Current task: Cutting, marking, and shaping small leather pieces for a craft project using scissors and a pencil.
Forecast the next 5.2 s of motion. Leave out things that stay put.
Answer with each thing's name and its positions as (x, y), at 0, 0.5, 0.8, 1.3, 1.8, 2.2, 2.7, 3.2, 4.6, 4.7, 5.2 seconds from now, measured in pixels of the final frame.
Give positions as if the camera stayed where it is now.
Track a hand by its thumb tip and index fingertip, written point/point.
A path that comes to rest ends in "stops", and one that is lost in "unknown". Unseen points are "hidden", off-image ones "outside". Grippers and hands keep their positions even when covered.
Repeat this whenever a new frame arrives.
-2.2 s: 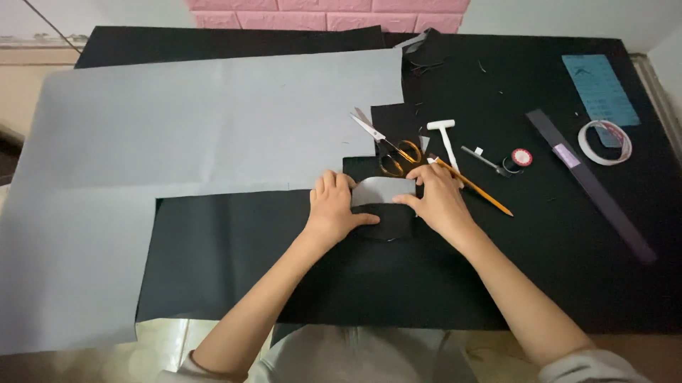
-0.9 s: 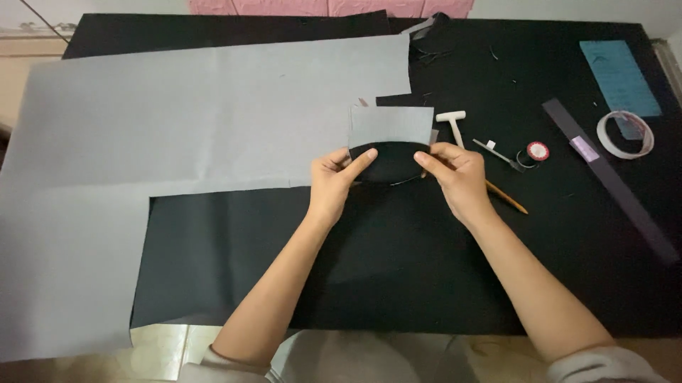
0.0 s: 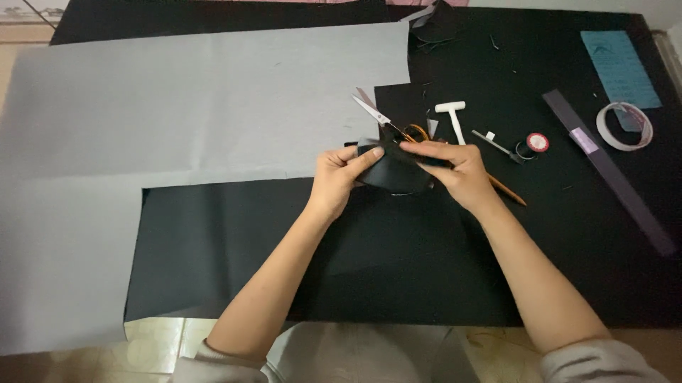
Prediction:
small rectangular leather piece with gray backing: (390, 161) (396, 162) (399, 164) (381, 143) (401, 149) (417, 148) (397, 140) (440, 110) (322, 125) (315, 122) (342, 133)
small curved black leather piece: (396, 184) (400, 185) (404, 186) (401, 182) (398, 177) (394, 172) (389, 169) (367, 152) (362, 169) stops
scissors with amber handles: (392, 127) (392, 127) (392, 127) (392, 127) (392, 127) (392, 127) (392, 127) (392, 127) (417, 144) (430, 137) (403, 175)
left hand: (376, 155)/(376, 158) (359, 137)/(381, 148) (387, 157)/(386, 153) (369, 139)/(367, 133) (379, 170)/(403, 171) (405, 186)/(416, 189) (389, 157)/(386, 140) (364, 145)/(355, 137) (340, 119)/(306, 135) (334, 113)/(313, 135) (350, 135)/(342, 159)
right hand: (413, 160)/(406, 144) (422, 155)/(401, 153) (422, 153)/(404, 148) (477, 118)/(448, 118) (435, 147)/(430, 145) (448, 158)/(434, 170) (414, 155)/(416, 130) (455, 120)/(450, 123) (414, 152)/(431, 142) (418, 143)/(425, 141) (380, 189)/(387, 206)

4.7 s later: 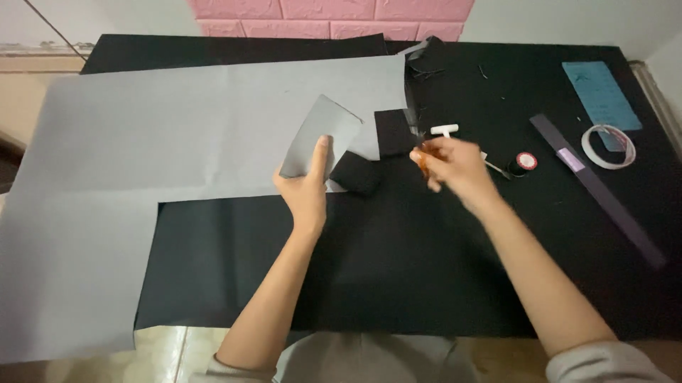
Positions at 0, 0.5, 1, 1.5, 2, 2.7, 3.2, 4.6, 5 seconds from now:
small rectangular leather piece with gray backing: (320, 136) (344, 146) (349, 150) (350, 152) (344, 145) (337, 140) (334, 141) (348, 151) (348, 149)
scissors with amber handles: (418, 141) (395, 171) (395, 171) (395, 168) (392, 166) (391, 168) (389, 166) (396, 164) (397, 162)
left hand: (336, 128)/(317, 148) (351, 148)/(343, 170) (355, 152)/(347, 179) (357, 154)/(350, 176) (355, 147)/(340, 173) (348, 142)/(317, 157) (344, 146)/(326, 154) (357, 155)/(337, 164) (355, 156)/(336, 165)
right hand: (413, 156)/(419, 155) (378, 197)/(385, 215) (380, 196)/(392, 216) (382, 192)/(392, 213) (386, 194)/(400, 214) (391, 195)/(408, 214) (391, 198)/(411, 215) (394, 199)/(416, 218) (393, 197)/(418, 217)

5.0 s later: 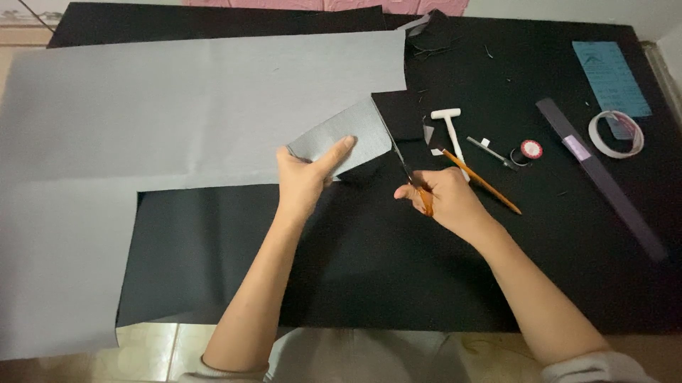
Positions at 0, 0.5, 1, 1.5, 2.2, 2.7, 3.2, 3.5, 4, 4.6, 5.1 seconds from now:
small rectangular leather piece with gray backing: (343, 137) (346, 141) (347, 139) (394, 154) (323, 141) (328, 142) (327, 141) (325, 139) (330, 133) (331, 132) (304, 122)
scissors with amber handles: (403, 163) (404, 164) (420, 146) (466, 126) (392, 172) (380, 177) (381, 175) (382, 175) (390, 168) (391, 166) (402, 158)
left hand: (351, 145)/(330, 154) (357, 147)/(332, 155) (358, 143)/(337, 159) (387, 168)/(385, 186) (359, 130)/(341, 136) (364, 139)/(332, 132) (362, 146)/(342, 141) (357, 148)/(346, 152) (356, 144)/(344, 162) (364, 131)/(356, 148) (331, 118)/(326, 128)
right hand: (392, 190)/(418, 211) (394, 190)/(416, 211) (405, 175)/(419, 193) (417, 152)/(427, 159) (375, 187)/(383, 206) (367, 193)/(379, 218) (368, 192)/(384, 220) (371, 191)/(389, 220) (378, 188)/(394, 216) (379, 183)/(393, 213) (385, 179)/(401, 207)

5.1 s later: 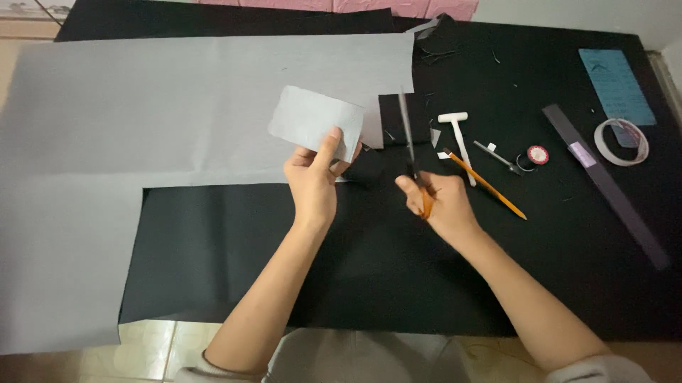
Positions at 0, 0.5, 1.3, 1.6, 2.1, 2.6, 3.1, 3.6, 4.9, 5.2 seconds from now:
small rectangular leather piece with gray backing: (317, 123) (344, 119) (289, 102) (347, 119) (380, 127) (389, 128) (393, 125) (395, 125) (391, 149) (393, 151)
small curved black leather piece: (360, 165) (360, 165) (351, 188) (385, 194) (400, 190) (396, 187) (389, 180) (391, 176) (410, 208) (413, 211)
scissors with amber handles: (412, 162) (430, 139) (406, 128) stops
left hand: (343, 120)/(338, 131) (362, 138)/(363, 144) (272, 121)/(260, 111) (311, 124)/(308, 114) (377, 160)/(363, 117) (364, 159)/(345, 154) (367, 153)/(360, 145) (365, 154)/(357, 143) (381, 178)/(370, 183) (383, 179)/(373, 182)
right hand: (394, 182)/(409, 211) (424, 164)/(440, 157) (377, 177)/(383, 165) (403, 153)/(407, 135) (403, 147)/(431, 119) (408, 144)/(420, 147) (407, 140)/(421, 147) (410, 139)/(420, 149) (424, 145)/(437, 144) (427, 143)/(438, 135)

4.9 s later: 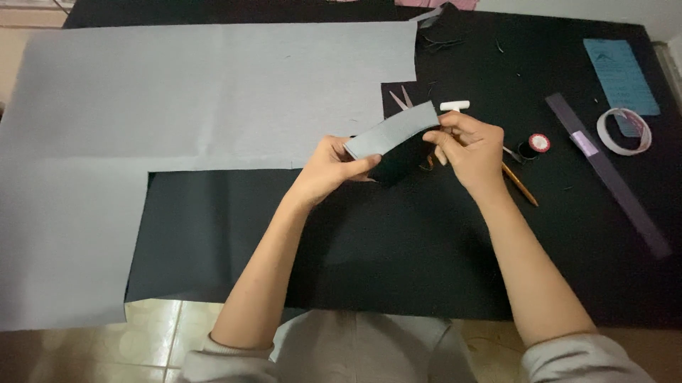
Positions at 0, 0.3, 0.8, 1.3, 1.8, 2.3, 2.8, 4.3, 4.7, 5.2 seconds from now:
small rectangular leather piece with gray backing: (393, 132) (395, 133) (394, 145) (403, 136) (414, 137) (411, 138) (413, 135) (401, 131) (389, 157) (364, 147)
small curved black leather piece: (406, 157) (409, 160) (399, 162) (410, 177) (414, 187) (414, 193) (413, 189) (400, 177) (386, 179) (367, 183)
left hand: (383, 160)/(372, 165) (385, 161)/(375, 164) (375, 153)/(384, 139) (382, 165)/(389, 172) (363, 162)/(342, 190) (352, 158)/(357, 186) (348, 152)/(347, 182) (360, 146)/(358, 155) (360, 175)/(360, 163) (351, 171)/(339, 174)
right hand: (426, 128)/(438, 127) (429, 126)/(440, 118) (406, 143)/(413, 123) (463, 175)/(436, 161) (467, 165)/(448, 172) (464, 178)/(436, 172) (466, 177)/(441, 171) (445, 138)/(431, 140) (415, 171)/(424, 162) (435, 143)/(435, 139)

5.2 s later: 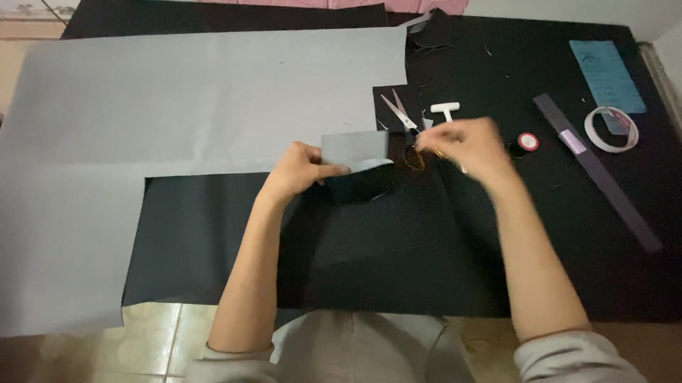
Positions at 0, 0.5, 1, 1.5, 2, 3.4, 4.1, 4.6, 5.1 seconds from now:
small rectangular leather piece with gray backing: (354, 149) (340, 143) (343, 141) (343, 141) (343, 141) (343, 141) (343, 141) hidden hidden
small curved black leather piece: (359, 184) (358, 169) stops
large black leather sheet: (282, 237) (282, 237) (282, 237) (282, 237) (282, 237) (282, 237) (282, 237) (287, 234) (277, 200)
left hand: (342, 172)/(330, 176) (328, 149)/(315, 159) (296, 122)/(284, 109) (306, 122)/(299, 104) (322, 127)/(321, 109) (271, 195)/(261, 168) (336, 257)/(334, 209) (307, 204)/(306, 193) (292, 175)/(289, 169)
right hand: (422, 143)/(423, 139) (558, 149)/(562, 148) (563, 156)/(566, 159) (551, 158)/(554, 160) (463, 176)/(467, 174) (625, 231)/(618, 232) (675, 187)/(659, 186) (609, 193)/(593, 189) (422, 211)/(423, 174)

